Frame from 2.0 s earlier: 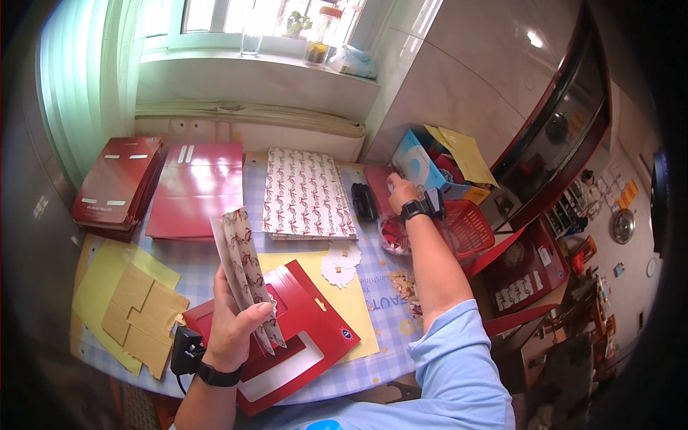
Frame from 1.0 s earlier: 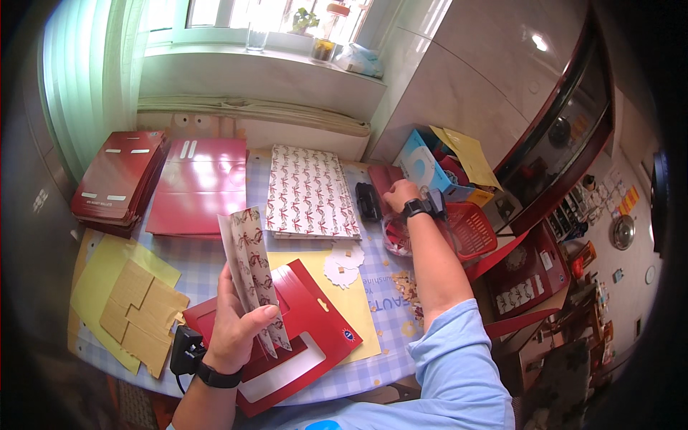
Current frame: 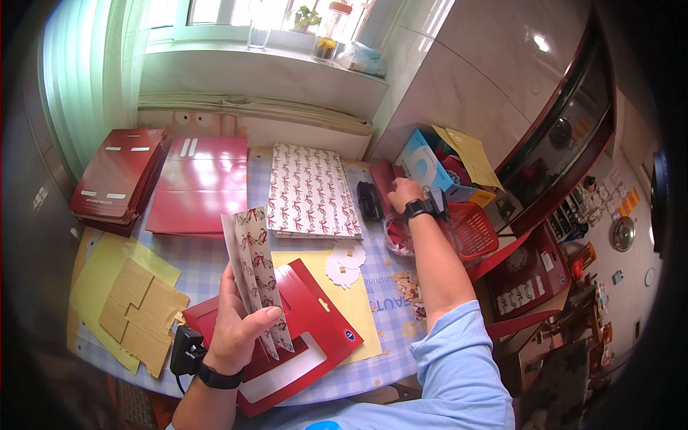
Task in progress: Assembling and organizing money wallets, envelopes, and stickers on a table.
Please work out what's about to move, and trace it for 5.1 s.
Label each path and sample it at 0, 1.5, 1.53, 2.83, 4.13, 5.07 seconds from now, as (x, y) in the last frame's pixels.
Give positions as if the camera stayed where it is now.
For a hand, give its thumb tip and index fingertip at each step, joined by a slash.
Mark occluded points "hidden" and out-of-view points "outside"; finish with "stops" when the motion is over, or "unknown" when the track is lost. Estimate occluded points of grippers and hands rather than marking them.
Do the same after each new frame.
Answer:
white bow-patterned money wallets: (257, 279) (269, 279) (269, 279) (393, 328) (208, 373) (140, 346)
dark red envelopes: (385, 182) (325, 278) (324, 278) (400, 318) hidden hidden
left hand: (277, 311)/(247, 256) (284, 308)/(251, 254) (286, 309)/(250, 255) (373, 343)/(370, 317) (200, 380)/(201, 360) (128, 343)/(127, 327)
right hand: (391, 195)/(393, 185) (358, 306)/(350, 261) (355, 306)/(348, 261) (384, 345)/(383, 323) (266, 332)/(263, 321) (157, 299)/(160, 296)

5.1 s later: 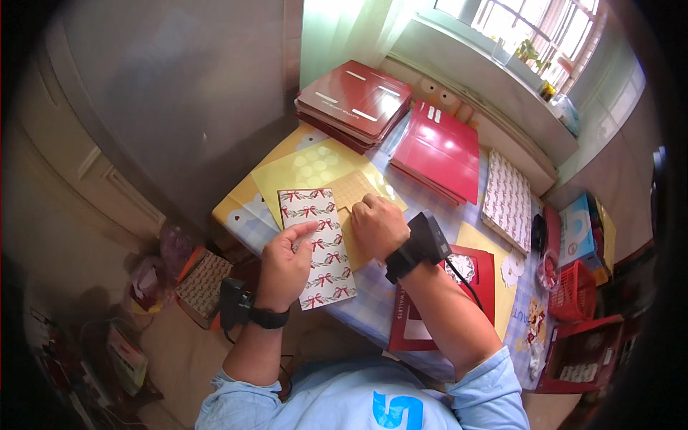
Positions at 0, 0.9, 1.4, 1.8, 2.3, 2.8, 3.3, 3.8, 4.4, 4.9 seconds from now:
white bow-patterned money wallets: (318, 248) (322, 244) (323, 243) (430, 328) (456, 351) (448, 349) (458, 371) (437, 342) (337, 293) (327, 288)
small adhesive pad: hidden hidden (360, 213) (461, 298) (471, 320) (461, 321) (479, 336) hidden hidden hidden
left hand: (307, 241)/(314, 226) (309, 235)/(317, 224) (310, 234)/(311, 209) (423, 329)/(434, 284) (450, 352)/(466, 312) (445, 355)/(461, 311) (452, 363)/(477, 313) (427, 334)/(429, 285) (324, 287)/(316, 250) (314, 281)/(305, 247)
right hand: (356, 218)/(358, 217) (354, 217)/(357, 218) (369, 218)/(367, 217) (466, 314)/(471, 301) (473, 339)/(478, 323) (465, 345)/(464, 327) (499, 345)/(502, 298) (453, 309)/(452, 301) (358, 215)/(358, 212) (353, 211)/(354, 211)

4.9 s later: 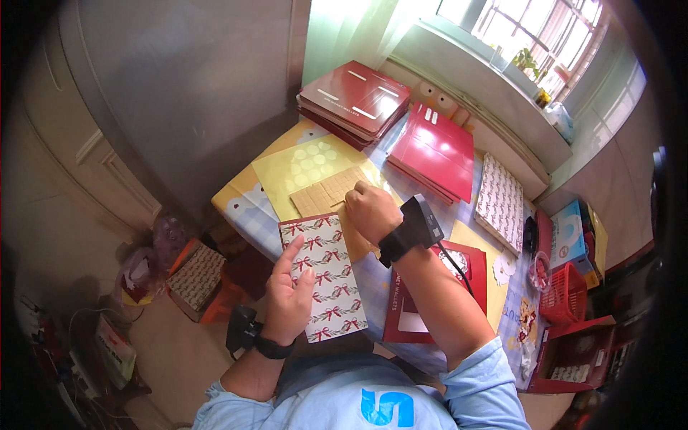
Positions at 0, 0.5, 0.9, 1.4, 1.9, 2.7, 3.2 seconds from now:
white bow-patterned money wallets: (325, 278) (324, 274) (323, 269) (332, 272) (444, 336) (447, 347) (448, 343)
tan sheet of adhesive pads: (338, 206) (339, 206) (342, 216) (357, 221) stops
small adhesive pad: hidden hidden hidden (371, 212) (465, 311) (462, 320) (460, 319)
left hand: (312, 271)/(304, 237) (309, 267)/(300, 233) (307, 259)/(300, 228) (317, 262)/(307, 225) (435, 333)/(448, 292) (442, 345)/(458, 309) (436, 347)/(459, 312)
right hand: (351, 205)/(352, 205) (351, 204)/(352, 206) (351, 204)/(352, 205) (377, 214)/(374, 212) (468, 325)/(474, 314) (465, 336)/(467, 322) (463, 338)/(467, 323)

